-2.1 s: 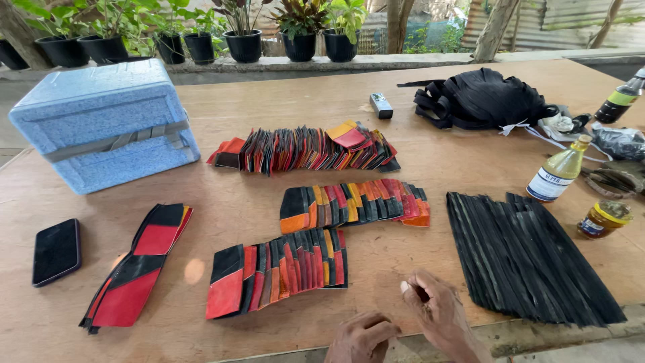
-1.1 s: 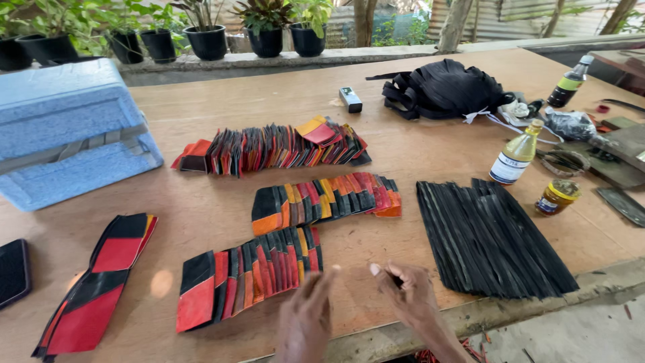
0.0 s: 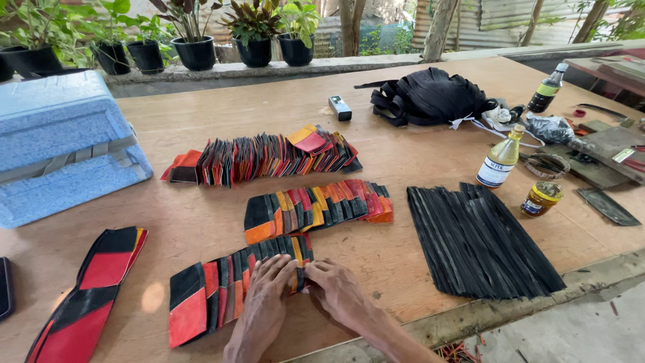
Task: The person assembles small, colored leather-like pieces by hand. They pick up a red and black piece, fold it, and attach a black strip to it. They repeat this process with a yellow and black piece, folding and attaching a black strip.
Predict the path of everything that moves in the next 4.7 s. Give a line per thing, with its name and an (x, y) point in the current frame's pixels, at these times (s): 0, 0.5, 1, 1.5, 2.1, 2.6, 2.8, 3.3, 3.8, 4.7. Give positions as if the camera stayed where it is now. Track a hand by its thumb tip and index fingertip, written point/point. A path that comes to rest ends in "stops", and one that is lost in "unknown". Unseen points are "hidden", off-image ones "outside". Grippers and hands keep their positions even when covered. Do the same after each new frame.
black zipper strip: hidden hidden hidden hidden (497, 214) (598, 177) (554, 181) (555, 206) (479, 292) (418, 327)
black zipper strip: hidden hidden hidden hidden (504, 212) (608, 169) (567, 170) (561, 194) (484, 283) (423, 329)
left hand: (279, 286)/(294, 259) (303, 288)/(311, 262) (305, 290)/(304, 265) (345, 300)/(348, 278) (498, 295)/(504, 267) (515, 296)/(515, 262) (509, 294)/(506, 253) (513, 272)/(518, 251) (457, 250)/(478, 248) (411, 281)/(411, 283)
right hand: (307, 287)/(304, 274) (315, 288)/(313, 277) (376, 315)/(376, 294) (412, 257)/(419, 244) (504, 212)/(500, 213) (620, 183)/(613, 172) (573, 194)/(571, 179) (561, 202)/(559, 194) (481, 301)/(484, 286) (418, 282)/(418, 268)

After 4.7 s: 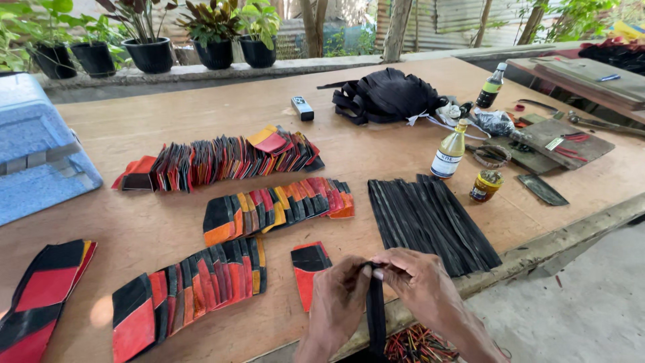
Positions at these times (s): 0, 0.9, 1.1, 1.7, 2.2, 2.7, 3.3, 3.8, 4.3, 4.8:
red leather piece with curved black end: (307, 270) (307, 270) (307, 270) (307, 270) (307, 270) (314, 277) (295, 273) (330, 315) (326, 319) (326, 321)
black zipper strip: (377, 313) hidden hidden (406, 297) (353, 341) (386, 291) (385, 287) (355, 302) (360, 310) (363, 316)
black zipper strip: (373, 311) (389, 232) (388, 234) (388, 234) (388, 234) (388, 234) hidden hidden hidden hidden
left hand: (369, 270)/(369, 273) (377, 178)/(381, 183) (390, 181)/(373, 175) (356, 314)/(356, 316) (365, 343)/(367, 334) (323, 297)/(320, 270) (274, 250)/(276, 235) (319, 280)/(316, 258) (315, 279)/(319, 269) (315, 278)/(320, 272)
right hand: (375, 271)/(374, 258) (388, 332)/(384, 325) (396, 335)/(394, 327) (465, 284)/(465, 273) (364, 356)/(351, 331) (396, 297)/(391, 295) (371, 267)/(365, 261) (336, 279)/(334, 275) stops

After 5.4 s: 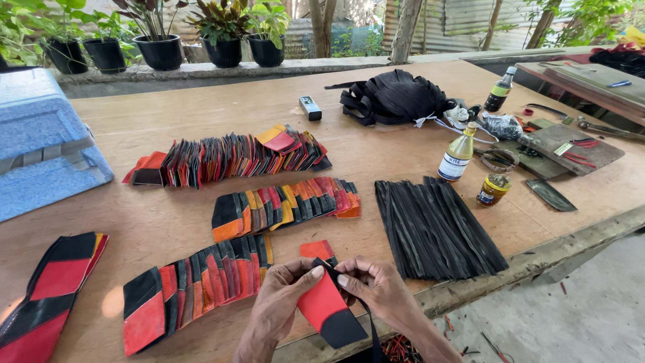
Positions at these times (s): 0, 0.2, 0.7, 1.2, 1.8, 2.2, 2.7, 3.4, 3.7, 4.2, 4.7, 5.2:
red leather piece with curved black end: (330, 310) (328, 309) (331, 303) (332, 302) (320, 310) (323, 306) (323, 294) (318, 280) (316, 275) (314, 265) stops
black zipper strip: (365, 306) (363, 303) (364, 301) (363, 303) (368, 307) (361, 300) (355, 297) (354, 292) (351, 288) (343, 270) (341, 268) (336, 262)
left hand: (319, 269)/(324, 266) (318, 266)/(322, 263) (322, 261)/(324, 263) (329, 268)/(311, 249) (320, 277)/(322, 257) (322, 272)/(323, 252) (328, 270)/(320, 244) (333, 272)/(312, 230) (330, 267)/(307, 223) (336, 272)/(302, 217) (338, 274)/(293, 211) (339, 277)/(301, 216)

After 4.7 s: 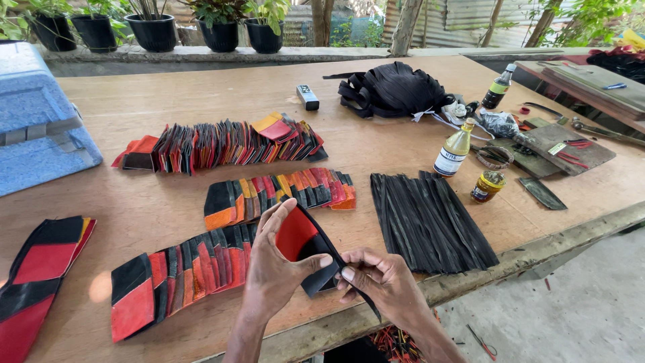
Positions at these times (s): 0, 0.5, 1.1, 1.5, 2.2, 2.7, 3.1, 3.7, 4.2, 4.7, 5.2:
red leather piece with curved black end: (307, 248) (307, 251) (301, 246) (300, 240) (302, 258) (321, 290) (320, 294) (303, 312) (269, 304) (267, 295) (297, 304)
black leather piece with red end: (328, 285) (328, 285) (328, 285) (328, 285) (328, 285) (328, 285) (328, 285) (328, 285) (328, 285) (364, 294) (362, 322)
black zipper strip: (337, 257) (333, 251) (331, 248) (329, 240) (318, 240) (328, 261) (329, 263) (319, 291) (281, 273) (292, 250) (312, 271)
left hand: (334, 263)/(290, 199) (335, 267)/(298, 204) (328, 254)/(281, 200) (322, 239)/(270, 192) (295, 256)/(250, 222) (307, 260)/(308, 248) (307, 256)/(309, 250) (273, 287)/(273, 279) (256, 291)/(258, 278) (272, 268)/(274, 262) (310, 281)/(309, 272)
right hand: (347, 271)/(336, 263) (347, 271)/(342, 261) (341, 264)/(341, 254) (337, 256)/(337, 249) (327, 268)/(332, 232) (317, 270)/(321, 258) (315, 264)/(319, 257) (331, 301)/(338, 303) (341, 280)/(326, 257) (371, 274)/(364, 264) (335, 309)/(335, 295)

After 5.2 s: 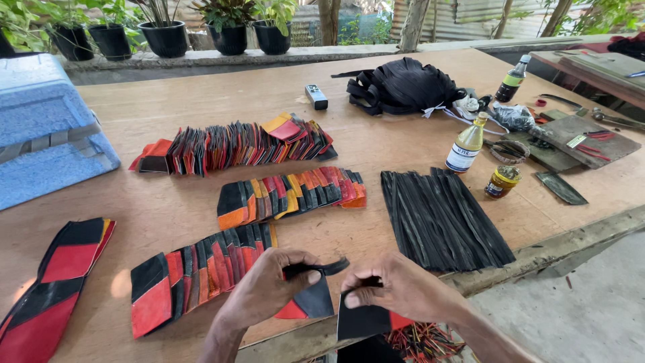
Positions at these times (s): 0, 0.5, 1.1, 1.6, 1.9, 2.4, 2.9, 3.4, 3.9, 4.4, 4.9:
red leather piece with curved black end: (307, 300) (315, 312) (312, 317) (312, 316) (317, 292) (306, 310) (302, 321) (299, 320) (301, 312) (349, 249) (349, 262)
black leather piece with red end: (368, 316) (347, 303) (331, 325) (340, 329) (345, 312) hidden (352, 355) (350, 351) (343, 351) (333, 310) (306, 332)
black zipper strip: (322, 268) (322, 280) (321, 282) (325, 276) (330, 262) (329, 289) (335, 286) (333, 284) (332, 278) (358, 243) (358, 275)
left hand: (320, 278)/(320, 268) (325, 296)/(328, 284) (328, 298)/(330, 287) (330, 291)/(330, 287) (328, 278)/(329, 268) (323, 298)/(320, 290) (324, 299)/(321, 291) (323, 291)/(323, 290) (327, 281)/(316, 280) (328, 307)/(329, 284) (332, 294)/(335, 263)
right hand: (346, 305)/(345, 292) (339, 295)/(339, 285) (335, 292)/(336, 281) (334, 291)/(341, 283) (339, 281)/(334, 273) (344, 285)/(330, 255) (348, 289)/(338, 284) (350, 290)/(338, 284) (345, 288)/(339, 284) (351, 274)/(347, 267) (351, 278)/(344, 275)

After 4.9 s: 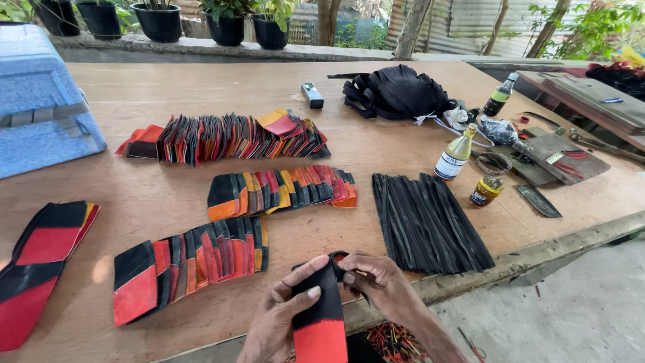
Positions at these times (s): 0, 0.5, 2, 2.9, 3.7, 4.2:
red leather piece with curved black end: (340, 260) (295, 252) (279, 232) (350, 245) (270, 231) (289, 246)
black leather piece with red end: (319, 318) (324, 298) (319, 268) (319, 270) (314, 255) (316, 283)
black zipper strip: (348, 274) (351, 284) (335, 247) (339, 245) (323, 229) (316, 245)
left hand: (321, 291)/(325, 261) (323, 274)/(320, 245) (335, 263)/(303, 215) (337, 267)/(321, 221) (321, 250)/(296, 218) (302, 277)/(292, 269)
right hand: (341, 276)/(333, 273) (340, 271)/(333, 260) (346, 272)/(336, 262) (354, 285)/(349, 282) (341, 260)/(349, 266) (324, 269)/(333, 270)

